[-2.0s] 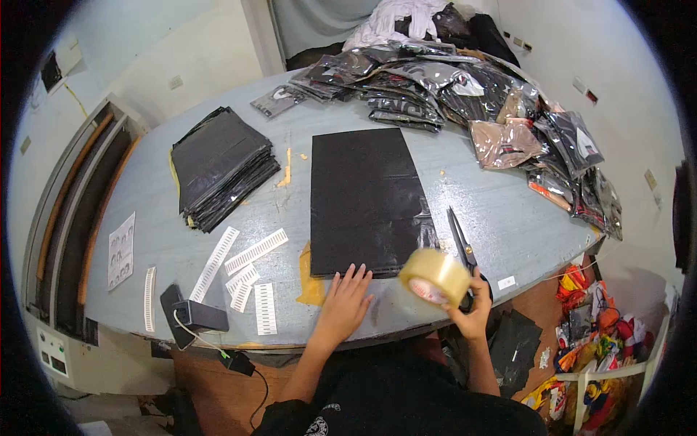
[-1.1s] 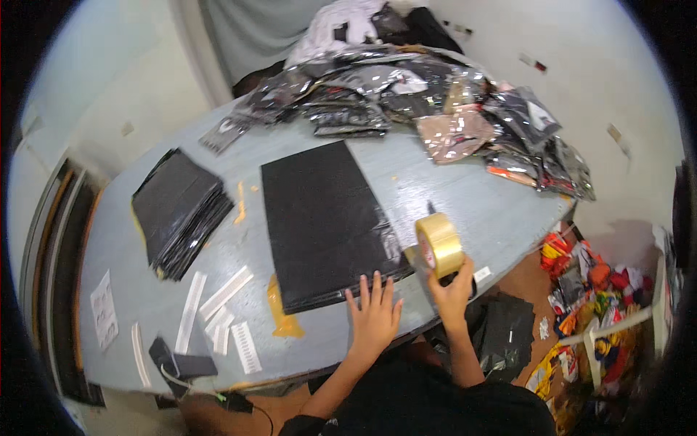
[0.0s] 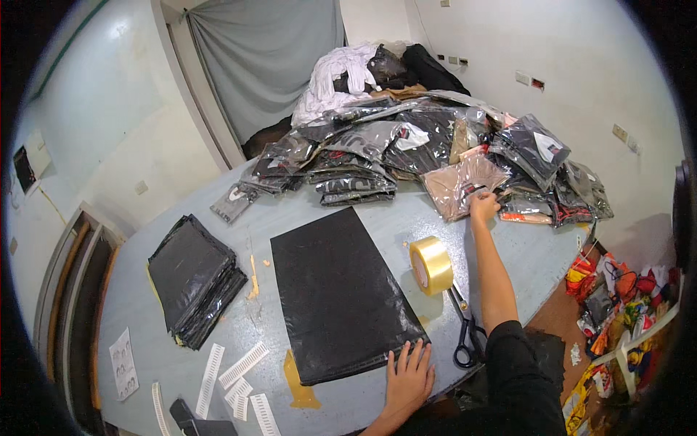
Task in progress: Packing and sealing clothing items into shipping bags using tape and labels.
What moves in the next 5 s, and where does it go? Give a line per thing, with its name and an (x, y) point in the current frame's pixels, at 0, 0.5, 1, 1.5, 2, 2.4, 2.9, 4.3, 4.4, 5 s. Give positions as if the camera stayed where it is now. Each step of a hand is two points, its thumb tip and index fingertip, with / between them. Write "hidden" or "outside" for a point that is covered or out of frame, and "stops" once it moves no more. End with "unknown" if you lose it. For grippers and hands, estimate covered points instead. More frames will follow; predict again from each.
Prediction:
black plastic shipping bag: (339, 295) (339, 295) (339, 295) (339, 295) (344, 293) (345, 296) (348, 303) (350, 315) stops
beige shirt in clear plastic wrap: (462, 185) (491, 195) (439, 362) (401, 427) (385, 431) (391, 422) (382, 422) hidden hidden hidden
right hand: (472, 196)/(482, 195) (504, 185)/(504, 182) (494, 339)/(485, 321) (461, 397)/(441, 381) (446, 409)/(432, 388) (452, 401)/(440, 383) (440, 405)/(426, 383) (376, 316)/(371, 314) (369, 310)/(364, 309) (403, 368)/(393, 364)

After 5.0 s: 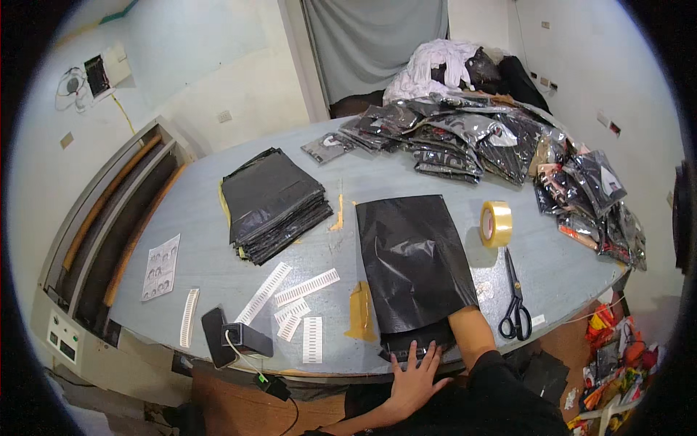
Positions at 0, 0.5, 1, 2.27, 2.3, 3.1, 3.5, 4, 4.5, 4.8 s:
black plastic shipping bag: (413, 271) (415, 274) (413, 276) (417, 286) (415, 285) (411, 293) (408, 292) (411, 292) (414, 285) (412, 284)
left hand: (449, 379)/(439, 348) (419, 378)/(411, 367) (374, 343)/(363, 314) (361, 358)/(364, 348) (360, 358)/(362, 348) (400, 222)/(389, 209) (403, 215)/(397, 203) (400, 214)/(390, 203) (408, 278)/(413, 258) (393, 326)/(401, 304)
right hand: (445, 331)/(436, 327) (393, 345)/(380, 335) (469, 329)/(479, 312) (491, 341)/(489, 329) (495, 337)/(492, 326) (410, 223)/(415, 209) (405, 217)/(407, 203) (422, 215)/(428, 200) (425, 263)/(414, 249) (453, 315)/(440, 293)

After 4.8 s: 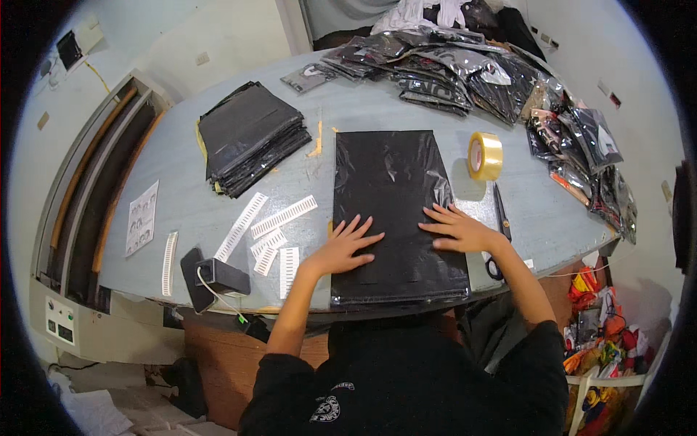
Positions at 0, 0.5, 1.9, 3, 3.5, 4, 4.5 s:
left hand: (373, 258)/(382, 235) (332, 319)/(358, 287) (339, 258)/(331, 258) (385, 273)/(392, 251) (392, 266)/(391, 245) (376, 266)/(371, 243) (363, 275)/(362, 258)
right hand: (437, 249)/(423, 225) (468, 298)/(452, 277) (466, 252)/(469, 248) (440, 255)/(439, 240) (426, 262)/(422, 241) (431, 263)/(439, 232) (457, 264)/(446, 243)

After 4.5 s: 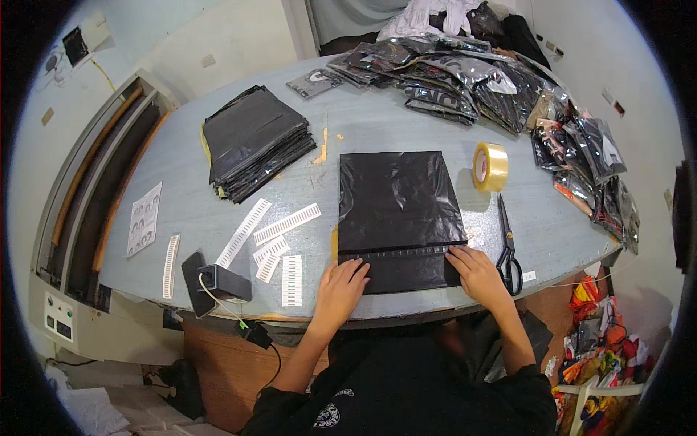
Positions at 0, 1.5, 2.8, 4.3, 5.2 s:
black plastic shipping bag: (397, 221) (404, 223) (404, 246) stops
left hand: (367, 284)/(366, 266) (339, 262)/(337, 260) (327, 315)/(340, 308) (353, 266)/(348, 265) (400, 288)/(401, 265)
right hand: (460, 274)/(451, 253) (483, 248)/(484, 252) (491, 305)/(482, 302) (465, 263)/(467, 260) (445, 265)/(443, 256)

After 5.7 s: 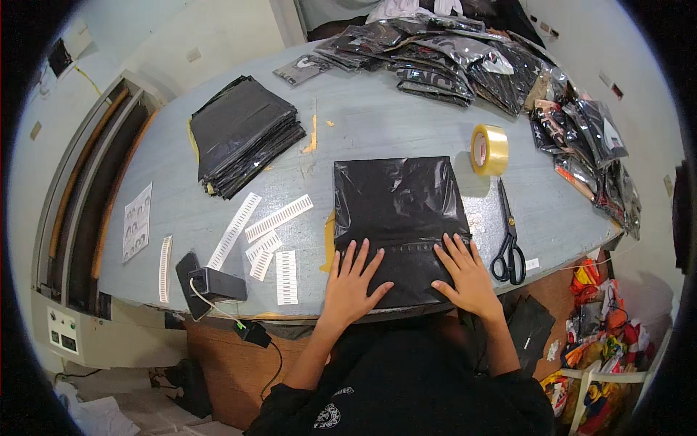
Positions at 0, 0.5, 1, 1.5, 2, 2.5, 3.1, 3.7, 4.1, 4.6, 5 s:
black plastic shipping bag: (399, 231) (398, 231) (399, 232) (400, 231) (401, 220) (401, 219) (399, 209) stops
right hand: (434, 284)/(441, 247) (431, 287)/(433, 254) (458, 301)/(451, 273) (484, 285)/(469, 271) (482, 267)/(478, 261) (492, 230)/(492, 235) (459, 175)/(465, 182) (457, 176)/(465, 182) (457, 175)/(464, 180) (422, 209)/(430, 185) (428, 205)/(446, 182)

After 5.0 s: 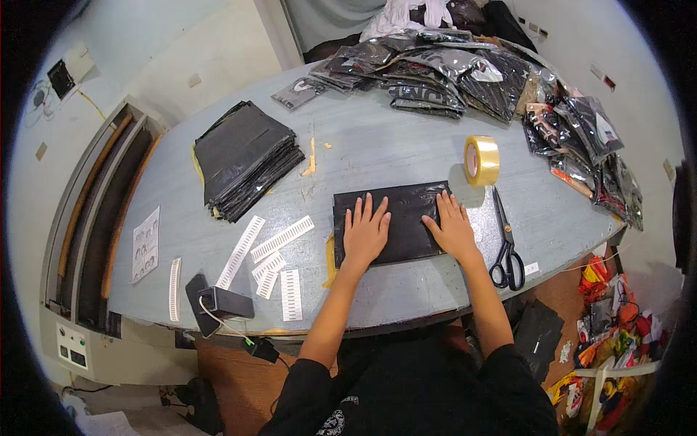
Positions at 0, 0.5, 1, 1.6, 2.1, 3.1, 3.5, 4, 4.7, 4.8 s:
black scissors: (506, 237) (506, 237) (505, 238) (508, 248) (495, 263) (415, 316) (422, 321) stops
wide white label strip: (291, 294) (291, 294) (291, 294) (296, 277) (304, 285) (356, 299) (376, 304) (375, 311) stops
left hand: (387, 217)/(383, 198) (350, 214)/(344, 196) (341, 213)/(341, 195) (296, 270)/(290, 258) (310, 287)/(293, 277) (358, 298)/(352, 287) (387, 292)/(384, 289) (393, 297)/(385, 299) stops
right hand: (424, 219)/(441, 195) (433, 211)/(450, 193) (503, 270)/(511, 255) (511, 281)/(519, 270) (500, 302)/(492, 290) (431, 372)/(434, 351) (439, 377)/(440, 354) (448, 372)/(449, 350) stops

